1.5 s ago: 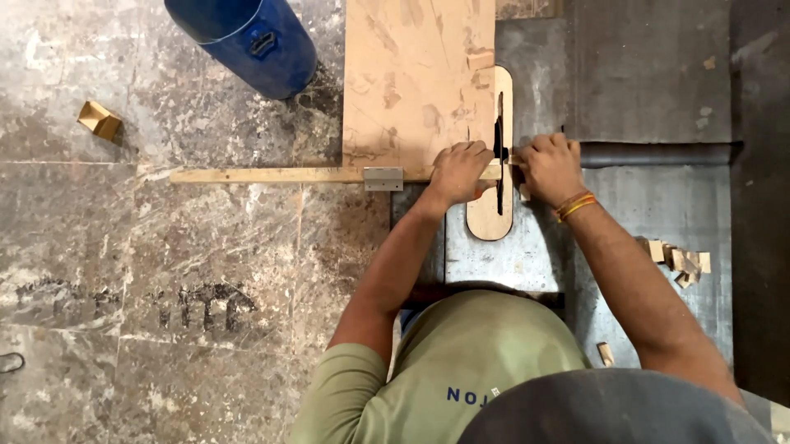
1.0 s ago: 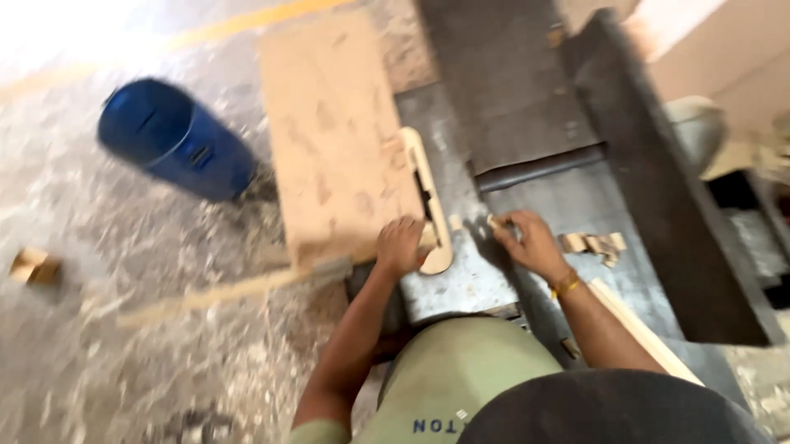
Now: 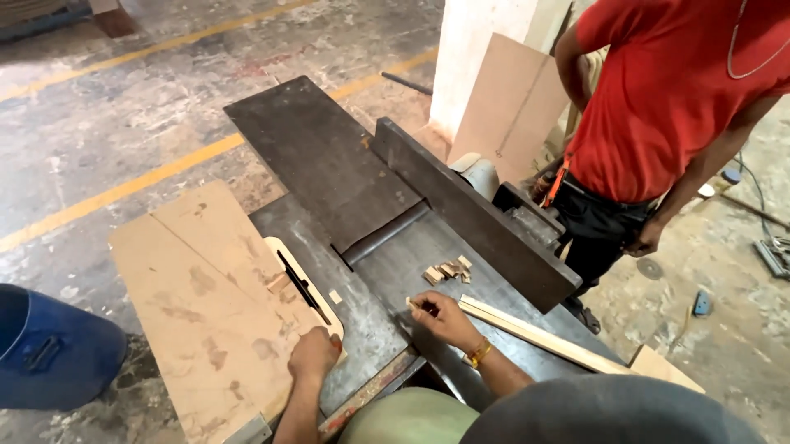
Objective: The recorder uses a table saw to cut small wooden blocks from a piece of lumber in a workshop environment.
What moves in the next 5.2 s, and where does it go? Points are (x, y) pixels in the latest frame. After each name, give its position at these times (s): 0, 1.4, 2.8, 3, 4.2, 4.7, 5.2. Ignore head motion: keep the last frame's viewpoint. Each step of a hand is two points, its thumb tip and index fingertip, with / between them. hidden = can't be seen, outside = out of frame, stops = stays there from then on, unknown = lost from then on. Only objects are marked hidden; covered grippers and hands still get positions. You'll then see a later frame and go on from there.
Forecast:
plywood crosscut sled with fence: (212, 311) (201, 296) stops
long pale wooden strip: (546, 337) (546, 337) hidden hidden (534, 324) (568, 353) (576, 357)
short wooden offcut: (331, 332) (269, 380) hidden hidden hidden hidden hidden
small wooden block: (411, 303) (464, 310) hidden hidden hidden hidden hidden
left hand: (337, 336)/(326, 342) (269, 375)/(270, 374) (93, 423)/(97, 426) (51, 429)/(56, 432) unknown
right hand: (413, 313)/(415, 309) (469, 316)/(471, 312) unknown

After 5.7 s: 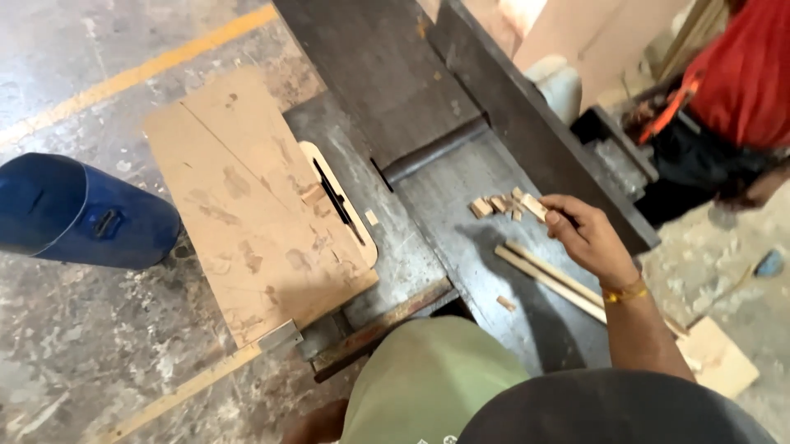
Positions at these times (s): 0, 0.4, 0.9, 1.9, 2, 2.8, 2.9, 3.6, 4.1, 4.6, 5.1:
plywood crosscut sled with fence: (257, 203) (257, 203) (257, 203) (257, 203) (257, 203) (257, 203) (257, 203) (257, 203) (259, 233) (257, 225) (254, 211)
long pale wooden strip: (607, 269) (553, 241) (533, 236) (374, 270) (358, 285) (280, 372) (273, 351) (296, 322) (295, 327) (286, 307) (282, 292)
left hand: (362, 425)/(365, 419) (428, 311)/(425, 301) (479, 311)/(476, 284) (353, 289)/(349, 291) (355, 289)/(349, 296) (358, 335)/(357, 321) (348, 308)/(346, 294) (366, 290)/(368, 281) (367, 313)/(356, 292) (357, 292)/(347, 274) (350, 279)/(341, 258)
right hand: (550, 215)/(544, 204) (541, 212)/(521, 192) (596, 207)/(564, 170) (436, 219)/(428, 209) (405, 246)/(400, 246) (412, 320)/(408, 316) (421, 323)/(415, 319) (423, 309)/(419, 299) (414, 318)/(411, 309) (414, 323)/(410, 313) (413, 324)/(409, 315)

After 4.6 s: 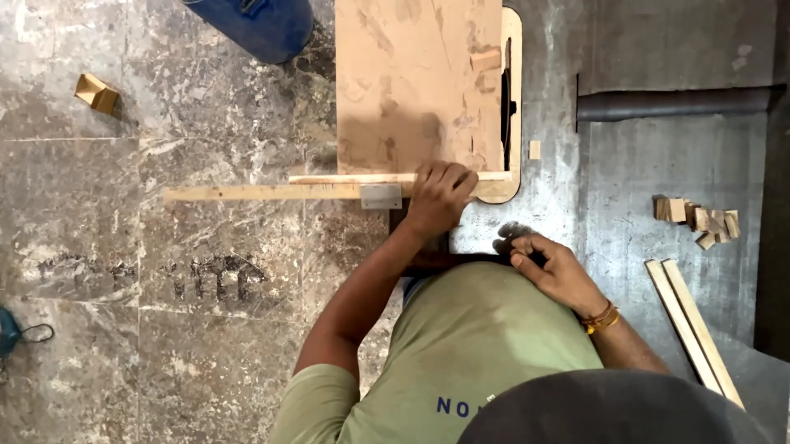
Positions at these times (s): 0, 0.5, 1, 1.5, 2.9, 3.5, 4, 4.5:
plywood crosscut sled with fence: (420, 76) (423, 58) (424, 48) (416, 53) stops
long pale wooden strip: (399, 178) (401, 161) (403, 163) (400, 160) (411, 160) (415, 156) (410, 157) (407, 152)
left hand: (473, 199)/(474, 175) (471, 181)/(475, 156) (472, 183)/(467, 158) (475, 181)/(474, 158) (484, 182)/(481, 155) (482, 178)/(483, 152) (489, 177)/(482, 150) (489, 173)/(481, 149)
right hand: (515, 259)/(513, 247) (515, 260)/(514, 250) (519, 259)/(517, 246) (518, 252)/(516, 240) (527, 160)/(529, 156) (536, 152)/(535, 142) (520, 161)/(519, 151) (518, 151)/(514, 143)

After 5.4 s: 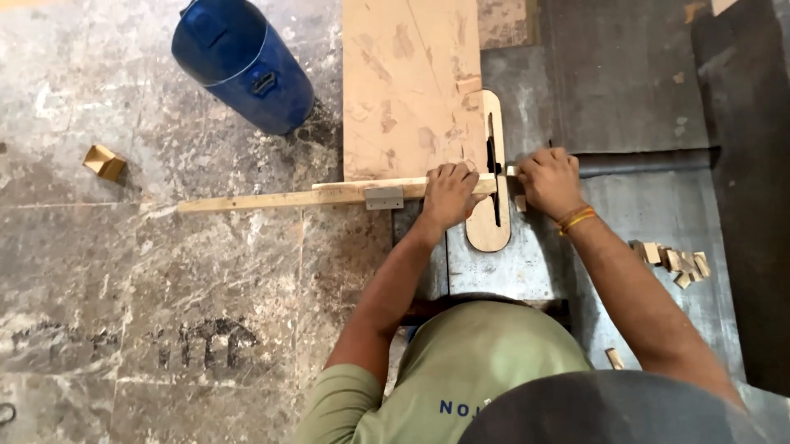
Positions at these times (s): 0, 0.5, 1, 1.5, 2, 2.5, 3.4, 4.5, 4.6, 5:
plywood crosscut sled with fence: (412, 76) (435, 91) (456, 93) (451, 115) (454, 121) (449, 114) (441, 107) (439, 109) stops
long pale wooden strip: (402, 183) (418, 213) (442, 216) (438, 220) (439, 226) (434, 208) (450, 205) (449, 204) (446, 204) (442, 198)
small wooden block: (512, 171) (686, 216) (726, 247) hidden hidden hidden hidden hidden hidden hidden
left hand: (483, 197)/(475, 178) (493, 235)/(489, 210) (489, 241)/(484, 210) (492, 239)/(493, 218) (496, 247)/(494, 221) (492, 227)/(487, 208) (512, 223)/(501, 202) (507, 221)/(505, 205) (508, 222)/(504, 205) (506, 216)/(502, 199)
right hand: (522, 175)/(521, 171) (685, 231)/(690, 227) (727, 260)/(740, 261) (682, 237)/(690, 228) (573, 269)/(572, 253) (544, 275)/(542, 261) (547, 278)/(546, 270) (549, 212)/(550, 197) (541, 206)/(541, 196) (534, 194)/(532, 192)

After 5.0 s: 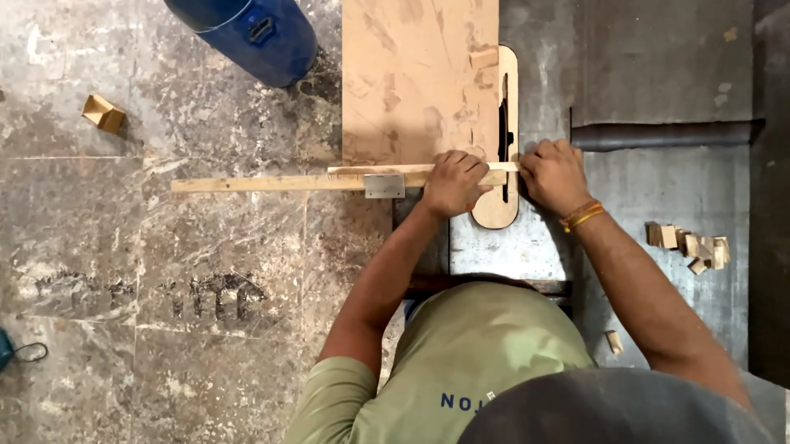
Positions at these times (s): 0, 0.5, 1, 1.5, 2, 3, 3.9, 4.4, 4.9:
plywood crosscut sled with fence: (420, 74) (418, 65) (424, 52) (457, 72) (454, 97) (429, 91) (430, 93) (426, 87) (424, 73)
long pale wooden strip: (423, 169) (415, 167) (414, 176) (445, 211) (449, 219) (446, 192) (441, 187) (434, 185) (429, 182)
small wooden block: hidden (517, 162) (686, 209) (744, 254) hidden hidden hidden hidden hidden
small wooden block: hidden hidden hidden hidden hidden hidden hidden (522, 188) (570, 209)
left hand: (489, 190)/(485, 172) (488, 189)/(482, 171) (491, 194)/(482, 179) (499, 232)/(504, 206) (492, 241)/(487, 219) (485, 212)/(483, 191) (491, 210)/(480, 188) (490, 207)/(480, 186) (491, 202)/(481, 183)
right hand: (522, 167)/(520, 164) (525, 165)/(526, 161) (687, 223)/(696, 215) (744, 263)/(756, 264) (738, 261)/(756, 254) (655, 250)/(668, 229) (530, 190)/(533, 188) (528, 185)/(532, 181) (577, 210)/(582, 202)

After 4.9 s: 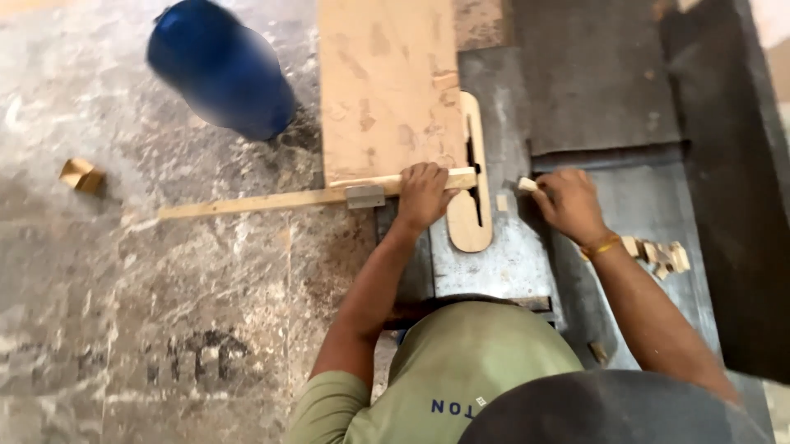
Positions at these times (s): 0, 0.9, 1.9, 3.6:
plywood crosscut sled with fence: (391, 80) (426, 85) (416, 97) (414, 106)
long pale wooden strip: (402, 178) (435, 205) (448, 204) (448, 202)
small wooden block: (527, 185) (703, 230) (711, 194) (717, 207)
left hand: (459, 193)/(449, 176) (476, 230)/(476, 201) (462, 222)/(453, 202) (460, 222)/(453, 200)
right hand: (536, 193)/(539, 186) (700, 239)/(711, 241) (682, 184)/(689, 178) (529, 267)/(520, 262)

